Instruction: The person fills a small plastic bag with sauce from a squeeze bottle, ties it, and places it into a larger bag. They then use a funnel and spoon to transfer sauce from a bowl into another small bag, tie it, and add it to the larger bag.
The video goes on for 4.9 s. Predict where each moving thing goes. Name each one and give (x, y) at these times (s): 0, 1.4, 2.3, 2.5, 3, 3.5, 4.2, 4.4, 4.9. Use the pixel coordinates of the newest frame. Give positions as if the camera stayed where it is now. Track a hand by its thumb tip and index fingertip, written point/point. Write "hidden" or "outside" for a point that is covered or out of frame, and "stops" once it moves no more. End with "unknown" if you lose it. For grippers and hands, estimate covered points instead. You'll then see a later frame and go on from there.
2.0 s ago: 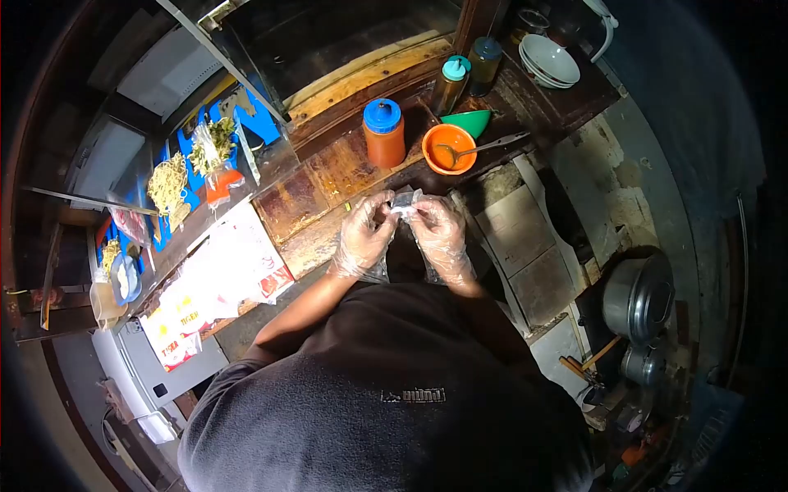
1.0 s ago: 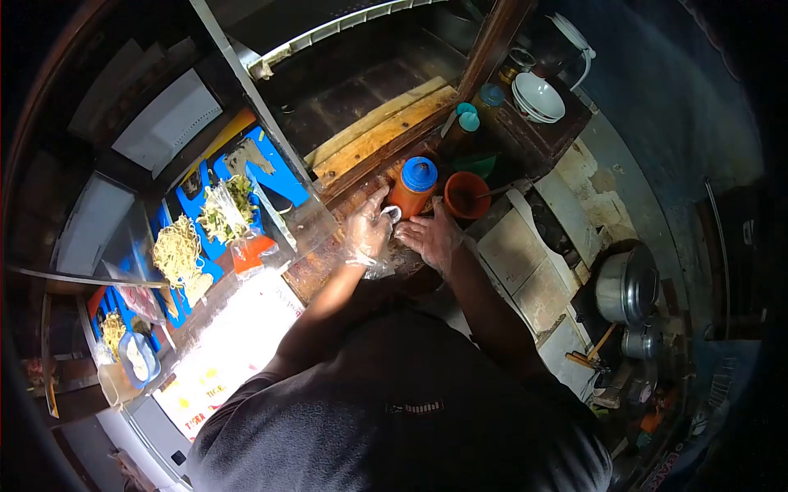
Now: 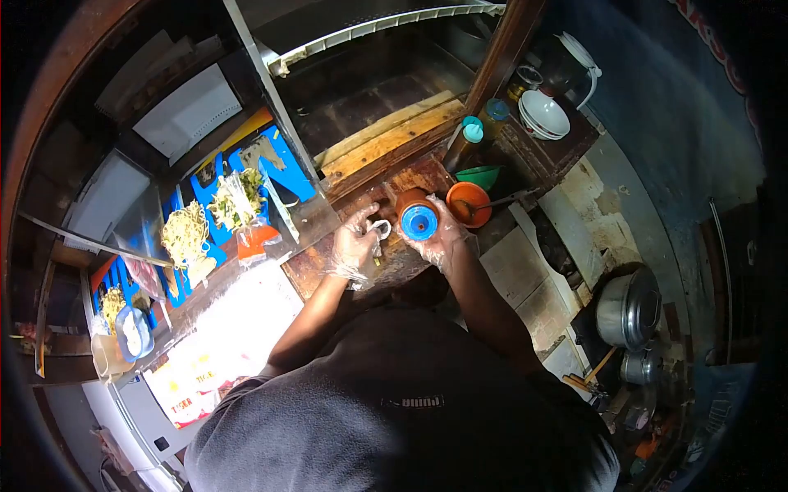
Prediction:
orange sauce squeeze bottle with blue cap: (416, 213) (448, 216) (451, 205) (452, 206) (450, 207) (445, 202) stops
small clear plastic bag: (380, 231) (383, 259) (393, 257) (394, 257) (394, 258) (396, 257) (398, 264) stops
left hand: (376, 233)/(379, 211) (376, 247)/(385, 233) (383, 250)/(384, 231) (390, 254)/(387, 241) (396, 260)/(403, 247) (397, 258)/(401, 251) (404, 264)/(412, 253) stops
right hand: (430, 196)/(410, 202) (426, 232)/(484, 198) (429, 217)/(495, 184) (429, 218)/(490, 183) (425, 219)/(480, 179) (424, 214)/(463, 176) (429, 207)/(443, 180) (432, 202)/(442, 178) (436, 200)/(442, 172)

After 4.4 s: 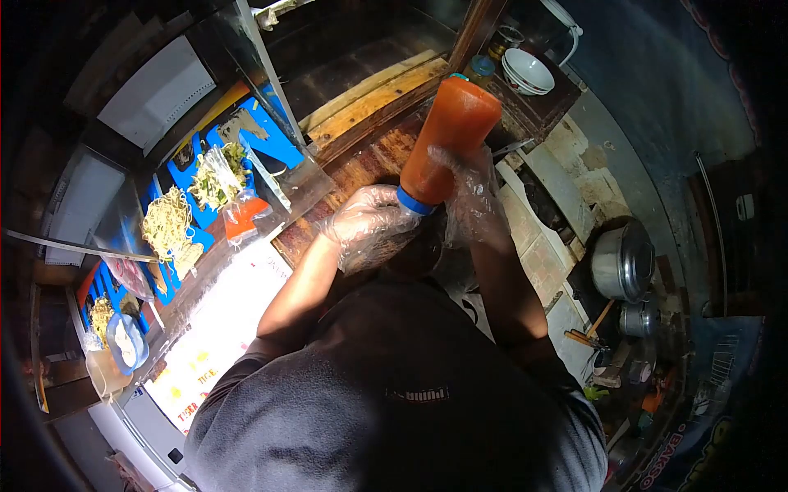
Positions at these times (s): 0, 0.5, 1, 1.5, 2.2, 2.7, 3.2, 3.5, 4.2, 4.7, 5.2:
orange sauce squeeze bottle with blue cap: (448, 146) (452, 142) (455, 138) (465, 136) (476, 147) (476, 144) (476, 136) (474, 133) (474, 139) (434, 164) (403, 160)
small clear plastic bag: (408, 220) (408, 217) (407, 213) (400, 202) (396, 187) (400, 186) (400, 186) (400, 186) (393, 187) (371, 195) (353, 201)
left hand: (409, 219)/(420, 207) (410, 218)/(421, 208) (410, 216)/(418, 204) (407, 210)/(414, 197) (403, 191)/(398, 168) (403, 194)/(400, 175) (404, 193)/(400, 173) (403, 194)/(401, 171) (398, 193)/(395, 175) (380, 202)/(381, 191) (357, 206)/(358, 197)
right hand: (437, 149)/(442, 127) (444, 144)/(445, 118) (445, 140)/(453, 110) (447, 146)/(463, 111) (477, 153)/(483, 125) (467, 154)/(486, 118) (466, 147)/(485, 114) (464, 144)/(483, 111) (479, 135)/(478, 116) (457, 146)/(438, 140) (417, 145)/(388, 145)

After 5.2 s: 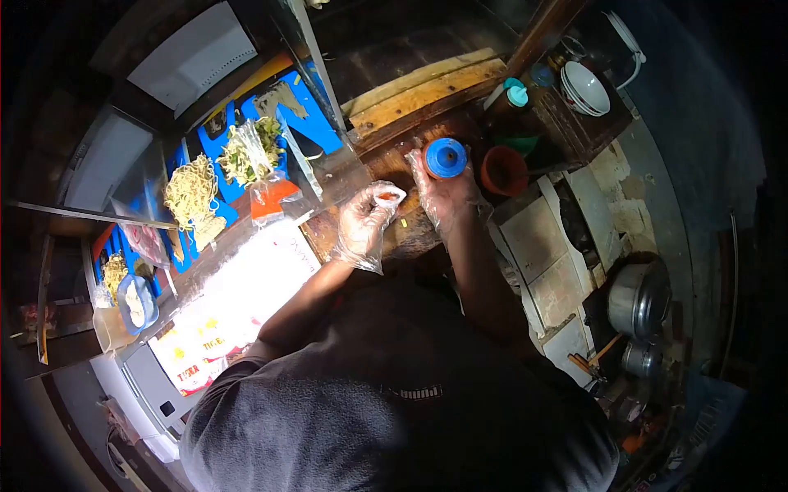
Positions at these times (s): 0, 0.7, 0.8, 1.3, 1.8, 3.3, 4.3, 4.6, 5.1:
orange sauce squeeze bottle with blue cap: (446, 161) (456, 135) (454, 134) stops
small clear plastic bag: (388, 198) (398, 190) (399, 190) (409, 192) (413, 200) (428, 215) (437, 214) (439, 215) (435, 209)
left hand: (391, 204)/(393, 194) (400, 196)/(402, 183) (400, 196)/(402, 185) (412, 197)/(411, 185) (417, 211)/(414, 194) (417, 213)/(415, 209) (426, 211)/(429, 203) (428, 213)/(430, 203) (424, 213)/(425, 210)
right hand: (462, 148)/(433, 143) (470, 137)/(437, 137) (468, 140)/(435, 140) (418, 193)/(432, 163) (419, 210)/(422, 199) (442, 197)/(444, 184) (448, 211)/(442, 199) (452, 202)/(445, 198) (470, 184)/(467, 164)

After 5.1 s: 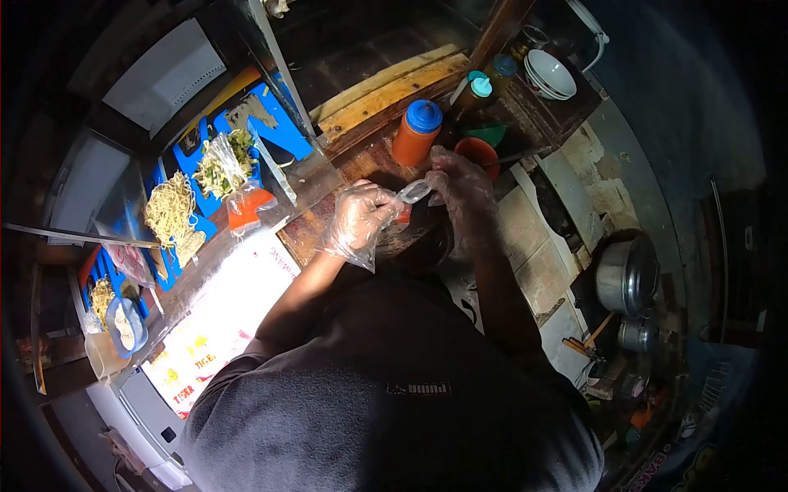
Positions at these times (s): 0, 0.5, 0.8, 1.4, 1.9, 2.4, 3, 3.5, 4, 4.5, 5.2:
small clear plastic bag: (408, 203) (415, 205) (410, 215) (430, 212) (415, 219) (409, 216) (410, 223) (408, 226) (407, 216) (411, 207) (396, 192)
left hand: (397, 208)/(398, 205) (407, 215)/(408, 200) (408, 218)/(407, 210) (421, 218)/(431, 191) (412, 215)/(412, 214) (401, 215)/(401, 211) (402, 224)/(402, 220) (405, 222)/(404, 220) (397, 218)/(394, 218) (401, 213)/(402, 207) (394, 201)/(386, 201)
right hand: (439, 173)/(435, 156) (418, 196)/(411, 189) (421, 201)/(413, 187) (437, 205)/(430, 179) (428, 206)/(421, 198) (438, 200)/(439, 184) (434, 207)/(438, 199) (421, 217)/(426, 208) (457, 186)/(459, 160) (424, 201)/(414, 198) (422, 202)/(420, 194)

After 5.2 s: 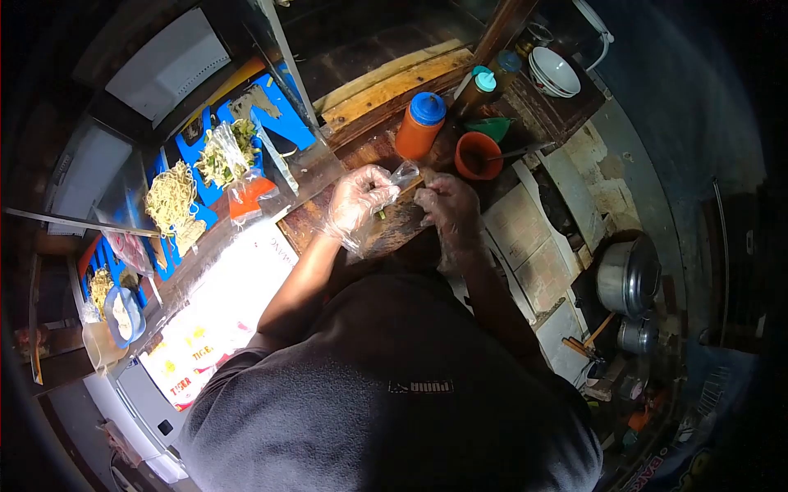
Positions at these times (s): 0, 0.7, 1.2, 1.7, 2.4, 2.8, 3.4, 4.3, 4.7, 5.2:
small clear plastic bag: (399, 183) (412, 189) (419, 193) (410, 195) (407, 196) (410, 196) (408, 202) (411, 202) (415, 214) (419, 207)
left hand: (396, 192)/(388, 192) (405, 198)/(409, 185) (411, 198)/(414, 193) (396, 203)/(404, 198) (396, 191)/(398, 186) (396, 189)/(397, 184) (400, 202)/(403, 199) (395, 198)/(397, 199) (403, 222)/(407, 211) (395, 215)/(403, 203)
right hand: (425, 194)/(422, 186) (422, 192)/(420, 190) (425, 199)/(423, 193) (421, 197)/(425, 195) (412, 205)/(415, 189) (434, 187)/(430, 173) (453, 179)/(454, 160) (450, 188)/(439, 190) (427, 211)/(423, 214) (432, 207)/(446, 185)

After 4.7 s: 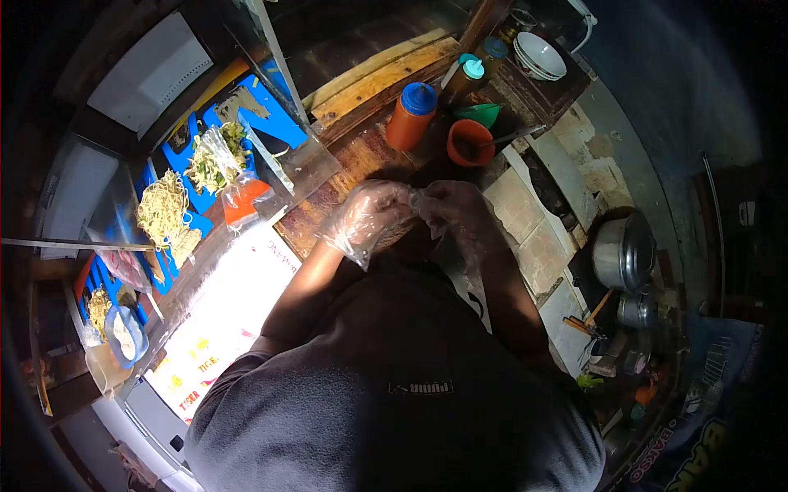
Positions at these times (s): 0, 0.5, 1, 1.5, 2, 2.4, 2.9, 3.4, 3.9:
small clear plastic bag: (415, 205) (419, 197) (416, 199) (427, 192) (426, 196) (416, 185) (410, 182) (408, 170) (410, 173)
left hand: (403, 214)/(407, 203) (394, 207)/(401, 194) (408, 203)/(409, 200) (417, 192)/(420, 194) (438, 194)/(437, 183) (421, 186)/(426, 184) (409, 182)/(410, 192) (396, 166)/(402, 193) (420, 182)/(428, 186)
right hand: (427, 201)/(422, 204) (433, 197)/(445, 174) (433, 190)/(430, 185) (438, 184)/(428, 175) (433, 171)/(427, 165) (424, 169)/(419, 163) (428, 147)/(418, 140) (444, 126)/(432, 123) (421, 154)/(415, 162)

